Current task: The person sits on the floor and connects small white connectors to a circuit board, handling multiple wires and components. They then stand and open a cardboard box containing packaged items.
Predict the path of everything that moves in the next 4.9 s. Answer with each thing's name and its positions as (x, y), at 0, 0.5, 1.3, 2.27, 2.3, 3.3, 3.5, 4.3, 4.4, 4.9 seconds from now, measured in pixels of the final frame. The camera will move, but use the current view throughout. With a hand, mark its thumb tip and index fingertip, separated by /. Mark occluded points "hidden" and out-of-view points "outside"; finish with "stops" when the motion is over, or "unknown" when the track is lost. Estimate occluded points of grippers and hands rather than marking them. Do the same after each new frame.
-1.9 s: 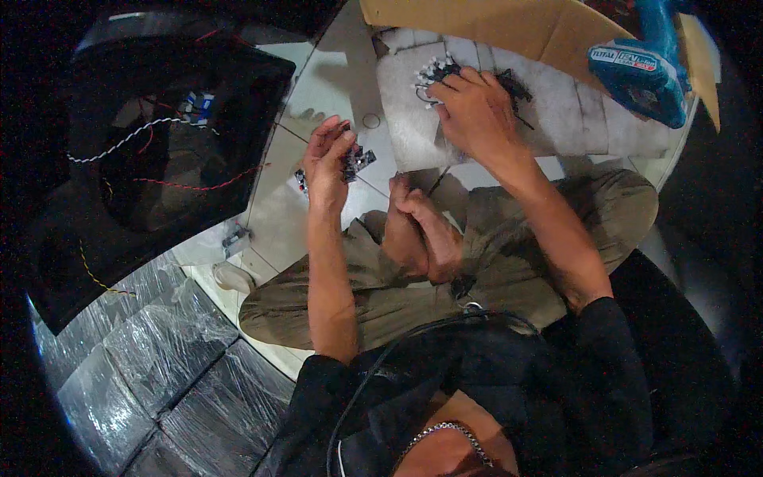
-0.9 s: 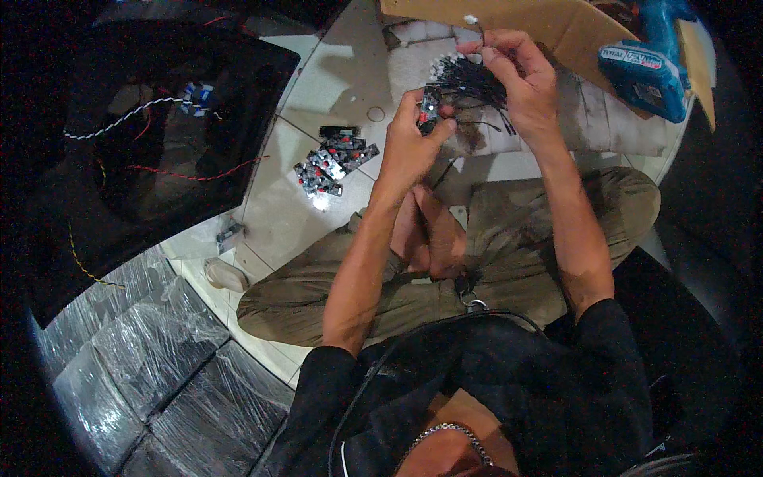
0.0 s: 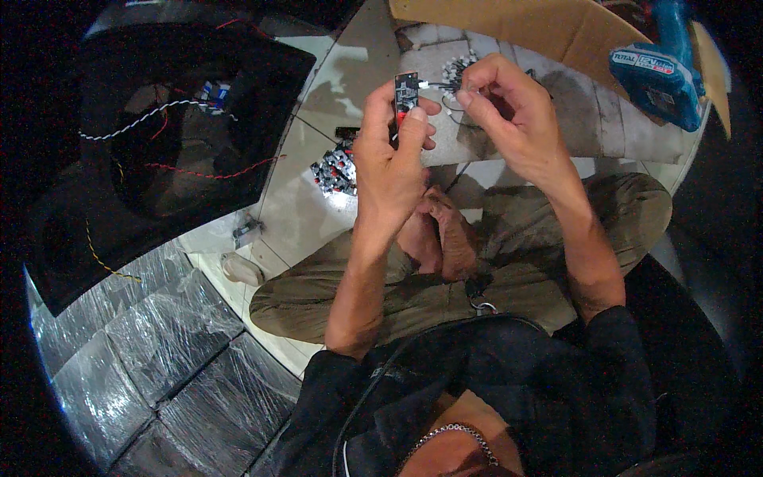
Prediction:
narrow black circuit board with red part: (405, 105) (397, 110) (411, 110) (388, 109) (388, 110) (408, 107) (405, 111) (409, 81) (406, 82) (402, 33)
black wire with white connector: (444, 87) (440, 95) (440, 109) (395, 43) (395, 44) (447, 47) (447, 50) (457, 24) (454, 20) hidden
black wire with white connector: hidden hidden hidden (446, 115) (445, 115) (434, 122) (431, 127) (436, 115) (436, 116) (443, 68)
left hand: (418, 109)/(414, 87) (416, 108)/(407, 92) (423, 113)/(410, 95) (387, 108)/(384, 79) (388, 108)/(384, 78) (418, 119)/(405, 93) (416, 122)/(405, 96) (419, 111)/(411, 85) (420, 113)/(411, 84) (411, 54)/(406, 37)
right hand: (462, 96)/(471, 90) (464, 103)/(467, 93) (466, 113)/(465, 102) (450, 122)/(444, 104) (448, 123)/(442, 105) (434, 132)/(437, 122) (432, 141)/(437, 134) (443, 110)/(448, 99) (444, 112)/(449, 100) (474, 68)/(460, 80)

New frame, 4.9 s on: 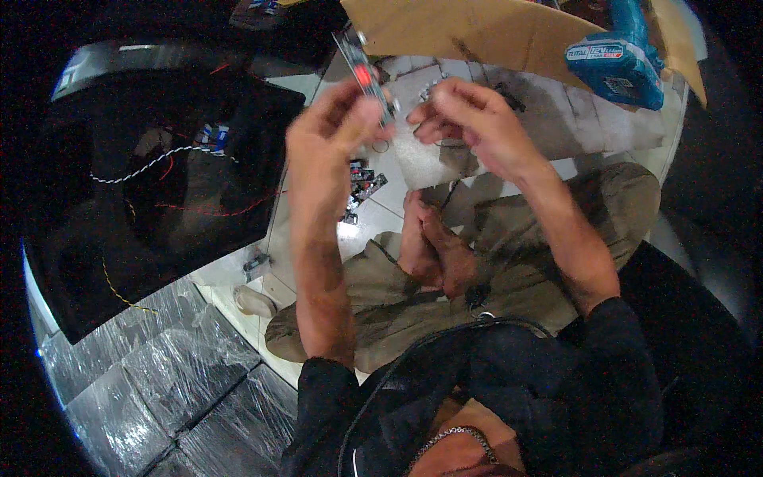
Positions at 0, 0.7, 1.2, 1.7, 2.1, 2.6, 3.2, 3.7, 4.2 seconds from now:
narrow black circuit board with red part: hidden (352, 171) (345, 162) (386, 170) (389, 172) (390, 176) (371, 166) (359, 172) (377, 157)
black wire with white connector: hidden (426, 128) (404, 145) (401, 144) (404, 139) (403, 144) (376, 133) (350, 126) (369, 113)
black wire with white connector: hidden hidden hidden hidden hidden hidden hidden (425, 128) (440, 139)
left hand: (373, 98)/(370, 79) (354, 176)/(352, 158) (336, 153)/(337, 146) (369, 160)/(384, 137) (373, 162)/(383, 136) (378, 164)/(384, 141) (357, 152)/(356, 137) (334, 157)/(338, 142) (357, 149)/(352, 126)
right hand: (434, 98)/(426, 110) (439, 149)/(432, 141) (409, 150)/(414, 141) (407, 149)/(413, 143) (411, 142)/(414, 136) (414, 149)/(415, 139) (420, 121)/(424, 106) (436, 139)/(424, 127) (439, 119)/(436, 115)

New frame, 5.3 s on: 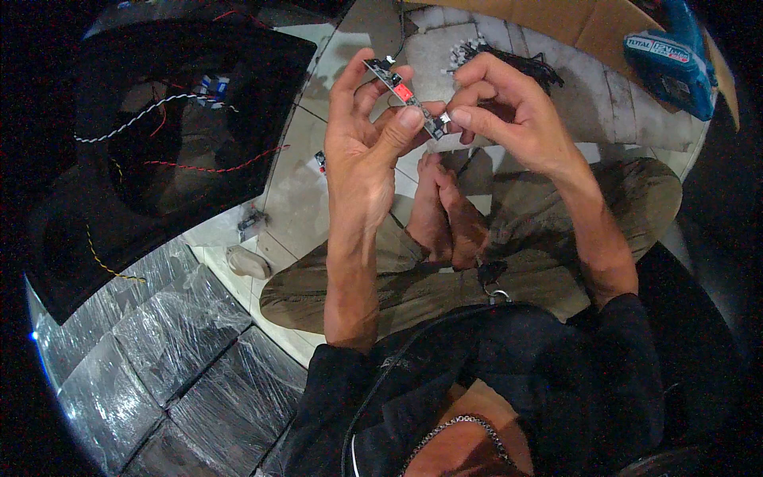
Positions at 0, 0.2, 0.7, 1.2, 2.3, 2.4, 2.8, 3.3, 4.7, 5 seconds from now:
narrow black circuit board with red part: (405, 97) (411, 97) (395, 81) hidden hidden hidden hidden hidden hidden hidden
narrow black circuit board with red part: hidden hidden hidden hidden (370, 96) (389, 81) (423, 61) (421, 79) (437, 86) (438, 86)
black wire with white connector: (453, 118) (453, 121) (447, 99) hidden hidden hidden hidden hidden hidden hidden
bundle of black wires with white connectors: (505, 62) (505, 62) (505, 62) (489, 60) (484, 64) (484, 65) (485, 64) (510, 63) stops
left hand: (422, 108)/(366, 55) (429, 112)/(372, 51) (411, 94)/(353, 37) outside (371, 86)/(369, 75) (402, 73)/(400, 60) (450, 63)/(445, 62) (451, 70)/(441, 59) (451, 89)/(437, 63) (455, 85)/(438, 67)
right hand: (455, 116)/(450, 87) (455, 116)/(451, 92) (451, 104)/(452, 79) (493, 78)/(493, 54) (493, 71)/(495, 57) (491, 73)/(495, 62) (493, 73)/(491, 55) (481, 71)/(482, 54) (472, 85)/(481, 61) (470, 82)/(480, 62)

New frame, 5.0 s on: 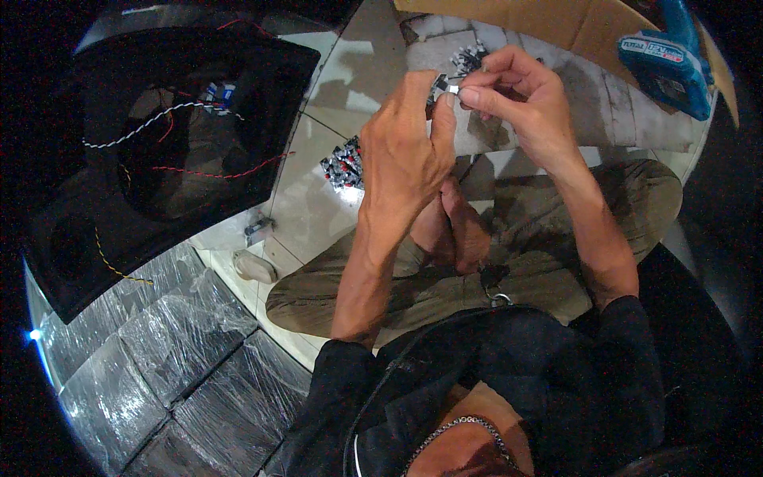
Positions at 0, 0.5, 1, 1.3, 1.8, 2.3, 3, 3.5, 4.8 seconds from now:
narrow black circuit board with red part: (435, 95) (400, 95) (408, 88) (419, 88) (424, 90) (421, 87) hidden hidden hidden
narrow black circuit board with red part: hidden hidden hidden hidden hidden hidden (393, 162) (395, 163) (405, 105)
black wire with white connector: (458, 79) (416, 52) (453, 35) (470, 45) (474, 50) (475, 55) hidden hidden hidden
black wire with white connector: (461, 91) (469, 85) (463, 115) (462, 120) (464, 123) (463, 120) hidden hidden hidden
left hand: (451, 94)/(435, 76) (416, 100)/(412, 73) (424, 118)/(414, 61) (446, 128)/(424, 60) (438, 126)/(426, 63) (435, 122)/(421, 60) (364, 87)/(358, 76) (394, 169)/(389, 151) (430, 105)/(403, 72)
right hand: (467, 91)/(476, 71) (473, 93)/(481, 79) (463, 120)/(457, 105) (466, 124)/(454, 106) (464, 123)/(451, 95) (458, 126)/(448, 100) (493, 87)/(487, 71) (496, 73)/(495, 63) (466, 103)/(476, 90)

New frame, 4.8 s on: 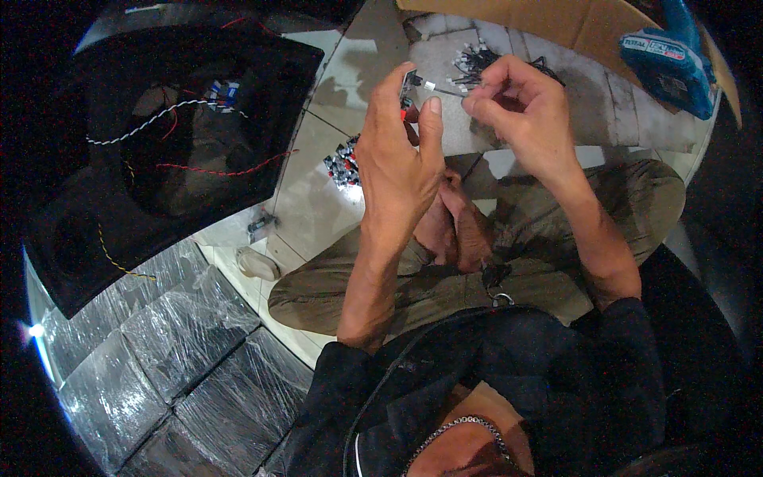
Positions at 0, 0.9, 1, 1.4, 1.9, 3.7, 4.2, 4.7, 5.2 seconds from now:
narrow black circuit board with red part: (408, 103) (417, 97) (416, 97) (383, 102) (390, 106) (418, 78) (413, 74) (428, 76) (426, 81)
black wire with white connector: (451, 93) (448, 98) (447, 99) (403, 77) (400, 42) (459, 43) (457, 39) (481, 51) (490, 63)
black wire with white connector: hidden hidden hidden hidden (470, 85) (467, 105) (470, 105) stops
left hand: (433, 103)/(407, 69) (426, 101)/(414, 76) (426, 102)/(415, 79) (396, 100)/(388, 87) (394, 105)/(397, 84) (427, 111)/(397, 57) (424, 108)/(396, 54) (432, 110)/(405, 54) (440, 110)/(404, 55)
right hand: (470, 101)/(479, 88) (469, 106)/(474, 92) (467, 110)/(469, 94) (490, 74)/(492, 65) (480, 87)/(476, 79) (462, 113)/(461, 96) (460, 110)/(464, 90) (466, 104)/(468, 85) (459, 101)/(466, 89)

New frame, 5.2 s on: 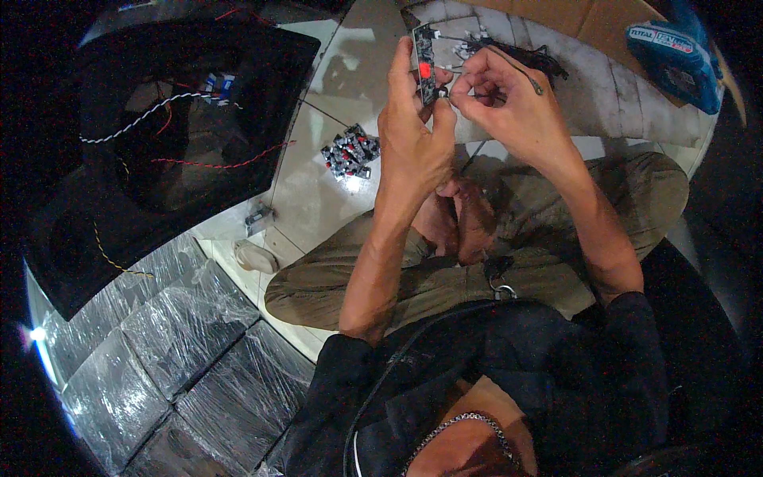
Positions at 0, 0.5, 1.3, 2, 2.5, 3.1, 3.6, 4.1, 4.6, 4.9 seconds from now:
narrow black circuit board with red part: hidden hidden hidden (351, 139) (363, 113) (439, 40) (403, 40) (400, 83) (423, 93) (433, 92)
black wire with white connector: hidden hidden hidden hidden hidden (484, 52) (452, 40) (466, 70) stops
bundle of black wires with white connectors: (513, 56) (513, 56) (513, 56) (513, 56) (486, 56) (497, 64) (482, 44) stops
left hand: (440, 98)/(403, 42) (438, 96)/(430, 63) (347, 116)/(346, 111) (359, 138)/(349, 136) (362, 107)/(359, 99) (469, 42)/(456, 37) (439, 39)/(430, 35) (422, 80)/(417, 59) (446, 89)/(428, 63) (450, 89)/(435, 60)
right hand: (459, 89)/(467, 77) (448, 94)/(459, 79) (498, 69)/(495, 56) (503, 61)/(498, 51) (511, 44)/(511, 37) (503, 43)/(501, 38) (480, 51)/(482, 26) (467, 80)/(475, 59) (469, 81)/(480, 64) (466, 82)/(478, 70)

